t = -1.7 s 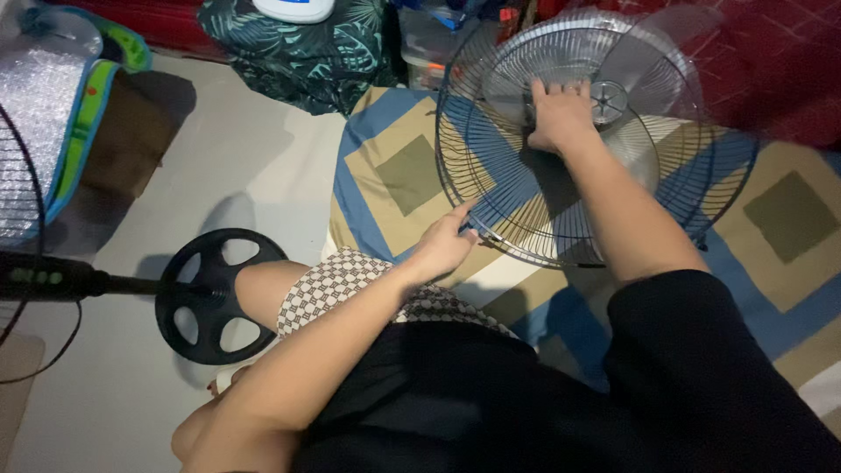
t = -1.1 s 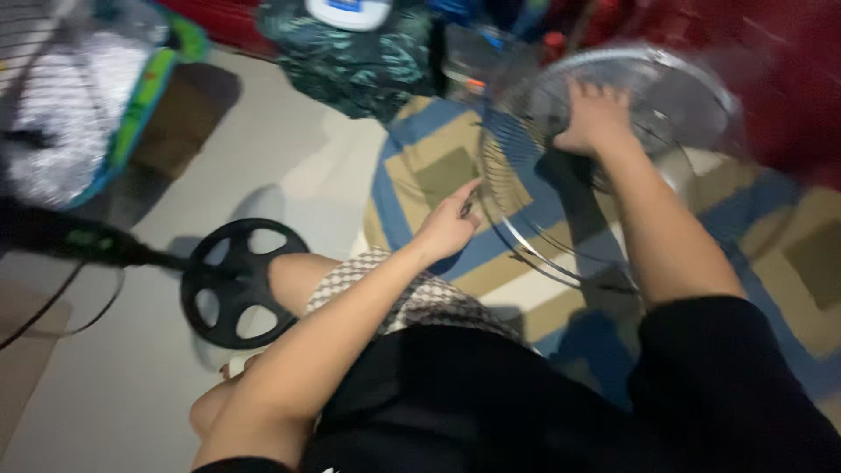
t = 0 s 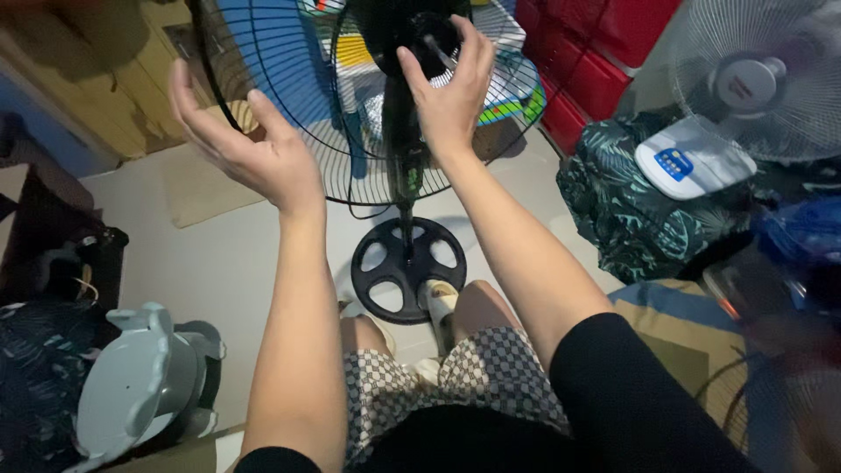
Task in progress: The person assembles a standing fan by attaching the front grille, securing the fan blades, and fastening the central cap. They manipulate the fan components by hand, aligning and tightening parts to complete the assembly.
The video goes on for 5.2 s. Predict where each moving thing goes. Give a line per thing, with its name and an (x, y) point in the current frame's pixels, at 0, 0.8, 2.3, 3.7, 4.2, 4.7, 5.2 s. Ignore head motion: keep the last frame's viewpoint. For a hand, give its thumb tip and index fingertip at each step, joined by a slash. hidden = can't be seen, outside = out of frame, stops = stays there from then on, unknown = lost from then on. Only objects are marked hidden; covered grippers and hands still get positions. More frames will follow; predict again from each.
black plastic lock nut: (431, 42) (429, 41) (432, 46) (433, 45) (441, 47) (438, 52) (452, 90)
left hand: (251, 90)/(179, 65) (238, 105)/(218, 74) (240, 105)/(220, 74) (244, 109)/(224, 76) (410, 81)/(414, 18) (412, 74)/(412, 29) (429, 113)/(429, 75)
right hand: (404, 50)/(457, 15) (410, 75)/(461, 12) (418, 66)/(437, 23) (402, 46)/(450, 28) (438, 70)/(470, 19) (455, 59)/(459, 37) (473, 94)/(474, 77)

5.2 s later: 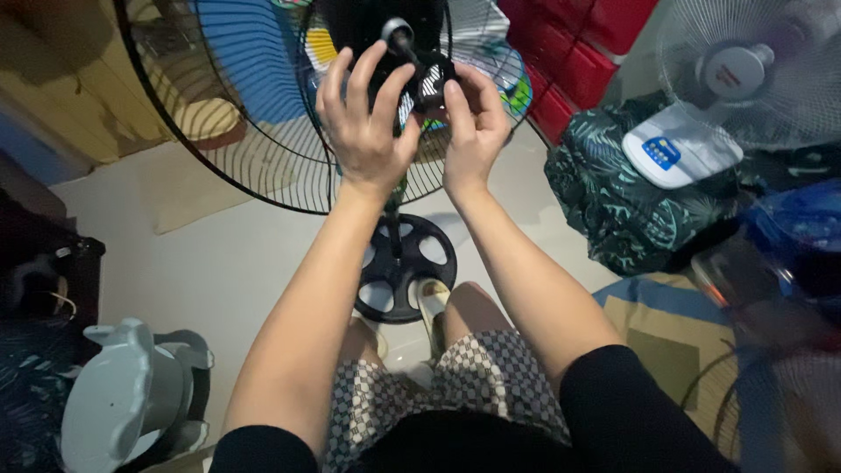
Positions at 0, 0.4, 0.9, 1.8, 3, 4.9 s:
black wire rear fan grille: (348, 72) (348, 72) (348, 72) (348, 72) (348, 72) (589, 153)
black plastic lock nut: (432, 84) (569, 162) outside outside stops
left hand: (409, 109)/(406, 69) (541, 196)/(545, 155) (637, 346)/(691, 340) (622, 339)/(672, 325) (175, 123)/(115, 112) (396, 127)/(414, 98)
right hand: (455, 87)/(455, 69) (575, 150)/(586, 138) outside outside (508, 50)/(556, 29) (815, 142)/(813, 141)

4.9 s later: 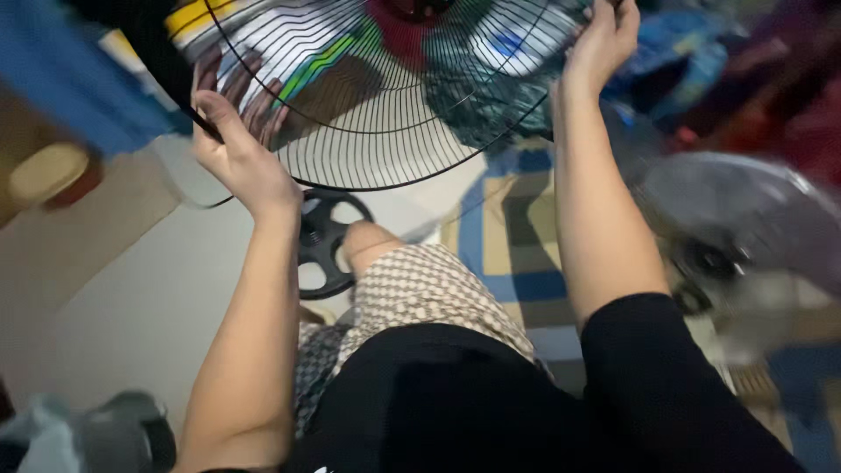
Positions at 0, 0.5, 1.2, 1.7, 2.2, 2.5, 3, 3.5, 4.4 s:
black wire rear fan grille: (394, 59) (697, 166) (746, 242) (748, 234) (756, 234) (752, 228) (553, 177) stops
black power cord with plug: (210, 204) (210, 204) (210, 204) (210, 204) (210, 204) (210, 204) (210, 204) (210, 204) outside
left hand: (200, 97)/(217, 63) (481, 117)/(495, 115) (578, 253)/(583, 211) (573, 254)/(572, 218) (581, 260)/(579, 242) (568, 251)/(548, 219) (451, 147)/(440, 131) (224, 121)/(211, 100) (106, 79)/(92, 65)

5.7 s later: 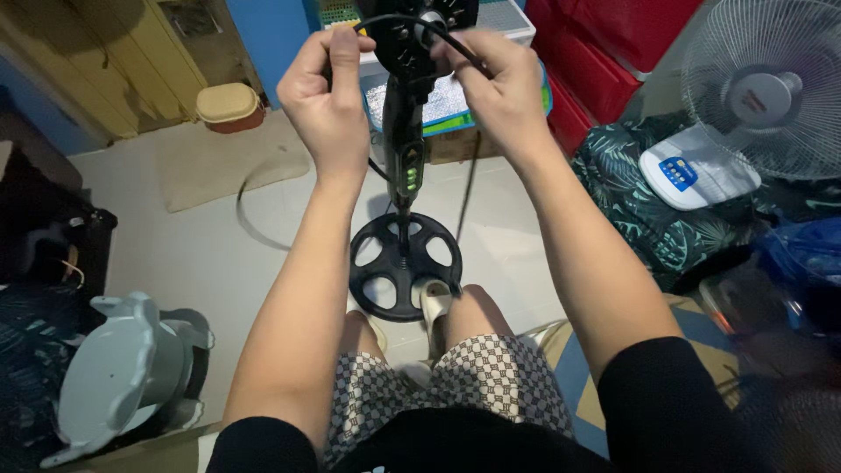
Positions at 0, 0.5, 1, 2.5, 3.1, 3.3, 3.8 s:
black power cord with plug: (440, 33) (500, 147) (539, 158) (498, 266) stops
left hand: (342, 33)/(367, 50) (402, 137)/(399, 141) (374, 191)/(379, 178) (453, 214)/(452, 206) (565, 248)/(571, 231) (633, 313)/(642, 297) (723, 410)/(725, 389)
right hand: (451, 47)/(447, 42) (530, 28)/(523, 52) (574, 99)/(559, 118) (459, 230)/(463, 208) (573, 247)/(581, 224) (676, 281)/(687, 264) outside

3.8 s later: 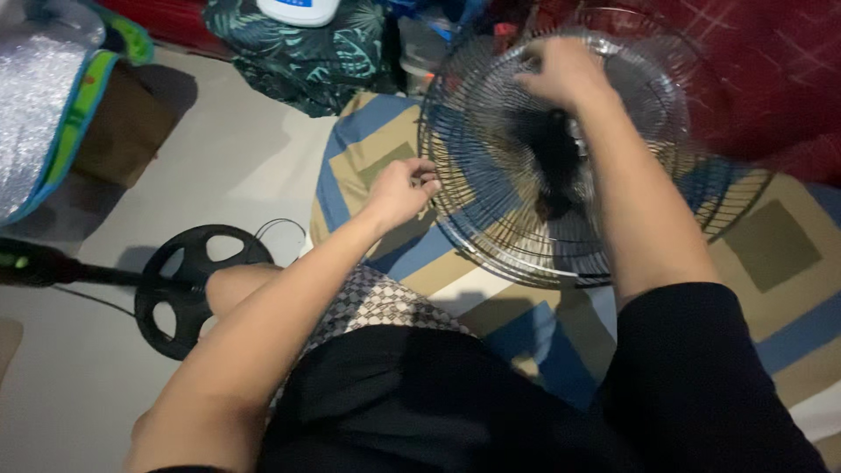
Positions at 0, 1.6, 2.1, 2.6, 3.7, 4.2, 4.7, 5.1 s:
black wire rear fan grille: (578, 138) (354, 25) (48, 82) outside outside outside outside outside
left hand: (438, 185)/(432, 166) (173, 144)/(100, 122) outside outside outside outside outside outside

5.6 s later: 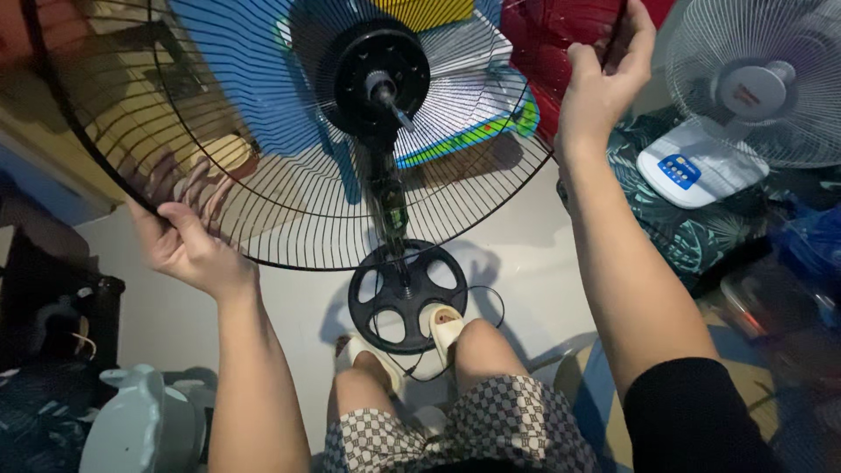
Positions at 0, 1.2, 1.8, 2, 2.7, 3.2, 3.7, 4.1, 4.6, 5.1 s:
black wire rear fan grille: (361, 92) (355, 96) (352, 89) (348, 90) (350, 91) (355, 98) (353, 96) (345, 89) stops
left hand: (162, 197)/(140, 163) (172, 200)/(134, 169) (177, 203)/(138, 175) (178, 205)/(140, 177) (182, 202)/(152, 172) (353, 138)/(341, 88) (361, 102)/(364, 51) (363, 96)/(366, 53) (363, 95)/(373, 55) (372, 92)/(374, 49)
right hand: (578, 49)/(629, 1) (511, 86)/(574, 14) (358, 134)/(391, 58) (359, 128)/(388, 59) (361, 109)/(383, 59) (365, 99)/(384, 63) (370, 107)/(384, 65) (371, 100)/(385, 63) (374, 102)/(388, 56) (382, 115)/(403, 61)

